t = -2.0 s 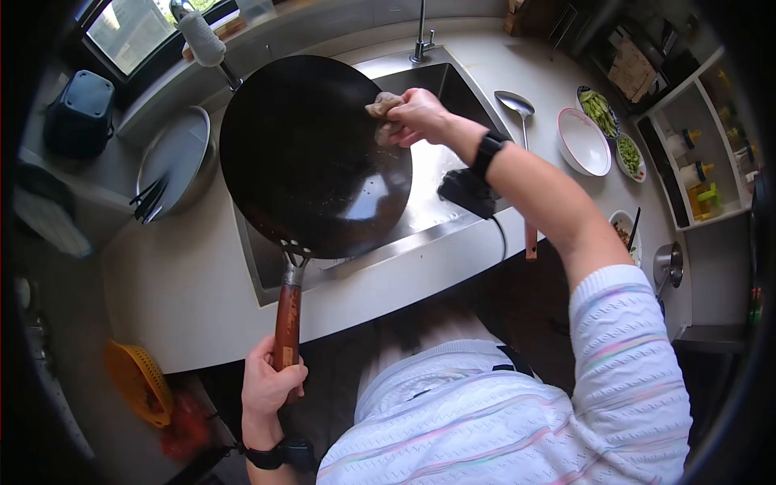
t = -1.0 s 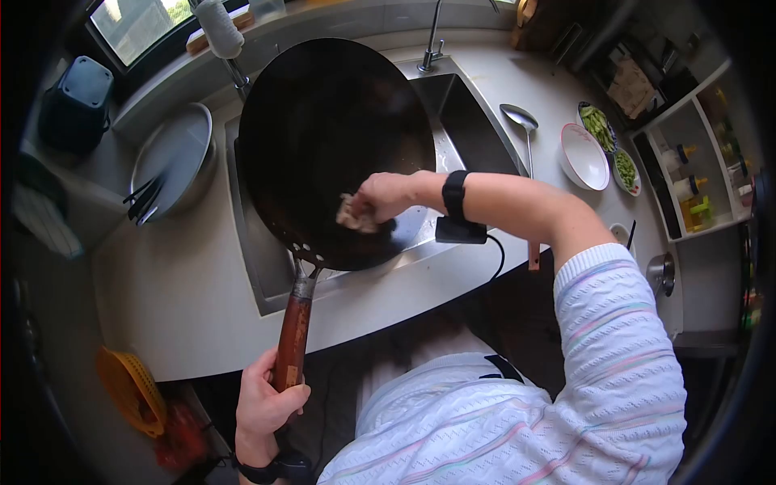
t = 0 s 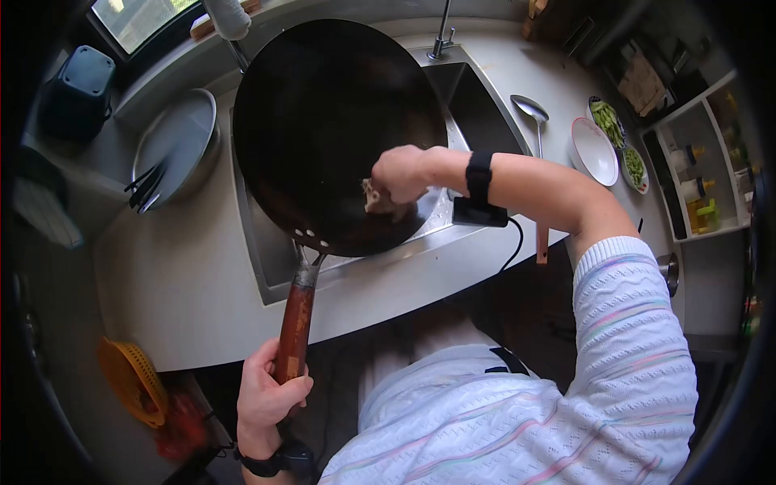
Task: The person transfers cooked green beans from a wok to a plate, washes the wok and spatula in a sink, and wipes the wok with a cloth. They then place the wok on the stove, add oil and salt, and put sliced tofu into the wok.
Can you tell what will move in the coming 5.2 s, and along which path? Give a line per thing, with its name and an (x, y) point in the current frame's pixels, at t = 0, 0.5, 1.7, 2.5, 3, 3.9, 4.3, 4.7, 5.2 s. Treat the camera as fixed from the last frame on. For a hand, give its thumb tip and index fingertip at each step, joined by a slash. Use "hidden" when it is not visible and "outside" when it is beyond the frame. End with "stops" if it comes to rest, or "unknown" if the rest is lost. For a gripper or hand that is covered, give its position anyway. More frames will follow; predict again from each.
black wok with wooden handle: (338, 139) (336, 144) (345, 132) (381, 139) (599, 216) (670, 427) (664, 432) stops
brownish dish cloth: (382, 198) (407, 102) (509, 172) (567, 179) stops
metal spatula with wooden handle: (540, 152) (540, 152) (540, 152) (567, 188) (644, 393) (643, 478) (648, 468) (651, 459) (656, 444)
left hand: (309, 382)/(302, 347) (309, 384)/(304, 349) (339, 327)/(331, 298) (307, 345)/(311, 318) (461, 443)/(463, 398) (657, 439)/(656, 435) (670, 420)/(665, 419) (680, 405)/(677, 399) (683, 387)/(686, 378)
right hand: (398, 203)/(391, 196) (418, 113)/(415, 107) (528, 163)/(517, 157) (552, 243)/(556, 241) (596, 442)/(590, 436) outside outside/(627, 482) (638, 472)/(636, 473) (650, 464)/(641, 459)

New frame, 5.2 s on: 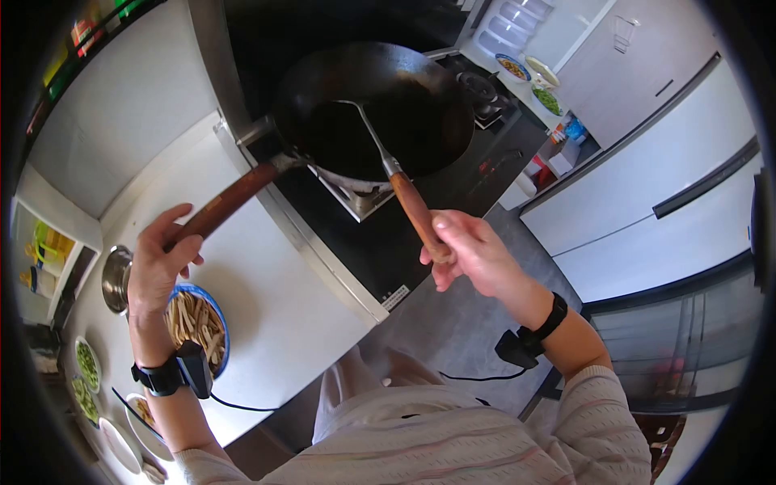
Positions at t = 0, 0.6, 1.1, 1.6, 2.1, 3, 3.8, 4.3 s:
black wok with wooden handle: (373, 115) (389, 114) stops
left hand: (199, 242)/(194, 211) (306, 344)/(304, 337) (308, 344)/(305, 338) (307, 347)/(303, 341) stops
right hand: (441, 216)/(423, 234) (442, 259)/(444, 267) (436, 260)/(433, 264) (432, 262)/(442, 259) (434, 263)/(439, 263) stops

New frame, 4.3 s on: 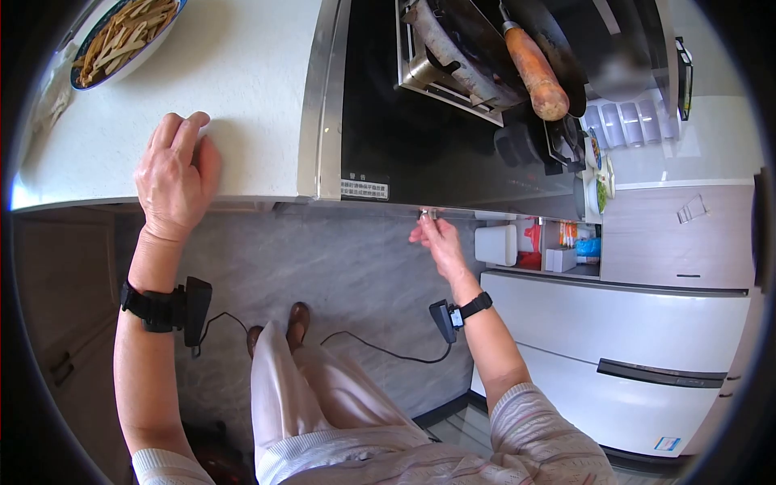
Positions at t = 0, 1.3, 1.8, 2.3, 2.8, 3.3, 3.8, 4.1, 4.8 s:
right hand: (424, 215)/(416, 225) (402, 293)/(401, 278) (277, 235)/(281, 222) (299, 220)/(299, 208) (177, 178)/(190, 168) (106, 148)/(127, 142) (115, 174)/(132, 160) (88, 83)/(106, 67) (54, 157)/(135, 122)

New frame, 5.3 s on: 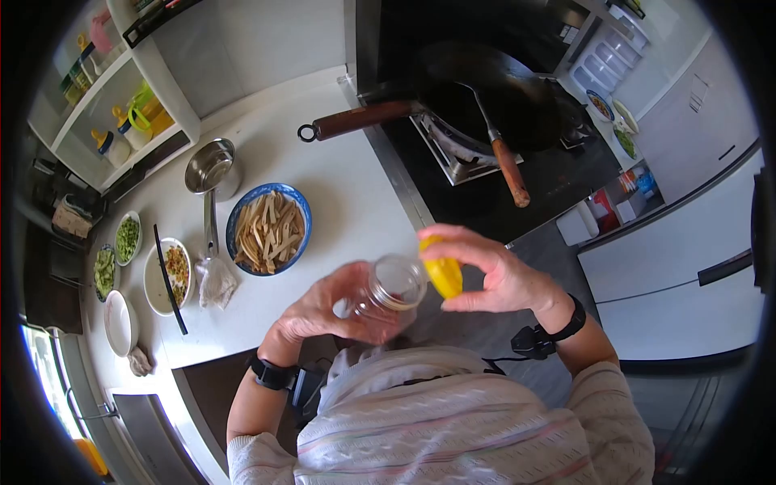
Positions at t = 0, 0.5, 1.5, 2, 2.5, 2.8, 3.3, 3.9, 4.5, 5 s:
metal spatula with wooden handle: (493, 136) (493, 136) (493, 136) (493, 136) (493, 136) (510, 122) (572, 119) (583, 128) (589, 127) (589, 127)
clear jar of pink salt: (388, 295) (359, 163) (339, 164) stops
yellow jar lid: (441, 267) (401, 245) (370, 236) stops
oil jug with green lid: (149, 112) (149, 112) (149, 112) (151, 108) (140, 110) (125, 147) (250, 154) (477, 64) (487, 65) (471, 62)
left hand: (370, 335)/(382, 277) (367, 186)/(333, 159) (110, 140)/(117, 144) (134, 94)/(137, 109) (109, 110)/(113, 121) (80, 156)/(90, 177) (139, 152)/(169, 203) (468, 2)/(454, 28) (516, 31)/(486, 40) (508, 35)/(476, 39)
right hand: (447, 310)/(422, 263) (400, 264)/(393, 222) (406, 261)/(410, 231) (468, 276)/(477, 256) (514, 191)/(522, 150) (526, 168)/(529, 152) (612, 125)/(609, 123) (623, 136)/(618, 132) (626, 138)/(624, 135) (626, 139)/(624, 135)

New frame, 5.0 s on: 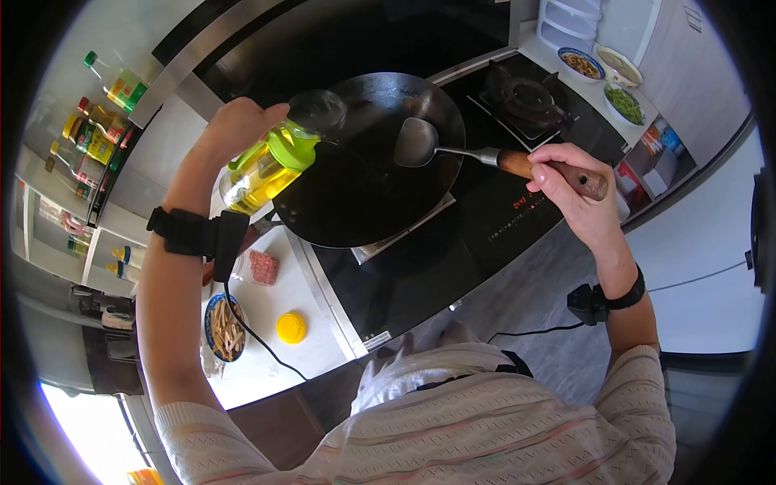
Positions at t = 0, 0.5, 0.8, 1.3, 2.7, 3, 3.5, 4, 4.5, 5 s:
metal spatula with wooden handle: (486, 155) (487, 155) (483, 154) (483, 156) (481, 163) (443, 151) (459, 161) (410, 190) (362, 210) (374, 188)
oil jug with green lid: (268, 169) (250, 161) (267, 164) (270, 140) (263, 142) (226, 151) (117, 287) (114, 281) (130, 251) (133, 251)
left hand: (288, 107)/(264, 135) (263, 102)/(242, 130) (285, 102)/(261, 133) (280, 80)/(262, 107) (233, 95)/(231, 134) (164, 134)/(173, 172) (90, 296)/(105, 319) (100, 283)/(111, 291) (114, 248)/(123, 253) (120, 256)/(126, 253)
right hand: (538, 171)/(534, 162) (537, 168)/(533, 158) (533, 166)/(530, 156) (533, 173)/(530, 160) (532, 169)/(527, 159) (480, 152)/(477, 144) (498, 166)/(497, 156) (390, 208)/(431, 190) (312, 235)/(354, 217) (340, 206)/(374, 198)

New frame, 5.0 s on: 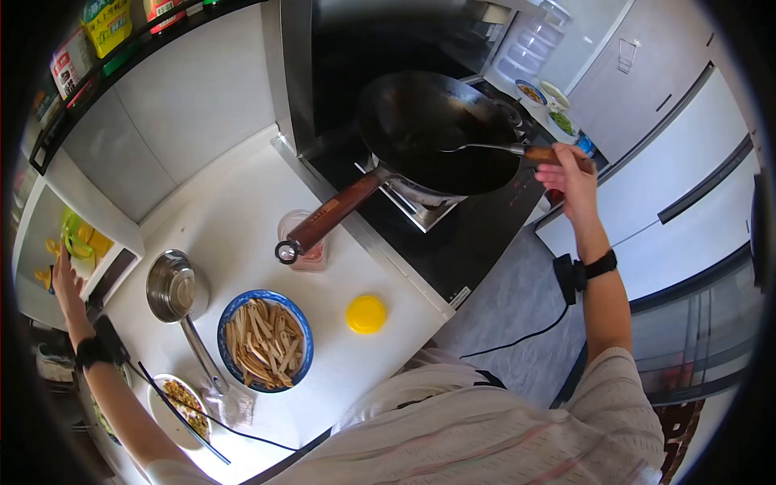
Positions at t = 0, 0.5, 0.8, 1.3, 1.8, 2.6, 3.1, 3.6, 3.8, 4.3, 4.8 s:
metal spatula with wooden handle: (514, 149) (541, 156) (536, 149) (549, 154) (540, 165) (545, 164) (524, 161) (533, 152) (536, 167) (521, 155) (554, 151)
left hand: (60, 250)/(67, 248) (259, 409)/(253, 401) (368, 386)/(366, 384) (342, 363)/(340, 358) stops
right hand: (562, 145)/(555, 148) (583, 149)/(577, 151) (573, 143)/(565, 145) (589, 142)/(581, 144) (586, 151)/(578, 151) (586, 150)/(580, 153) (566, 151)/(557, 154) (572, 146)/(565, 149) (579, 155)/(570, 157) (562, 148)/(554, 148) (592, 147)/(585, 145)

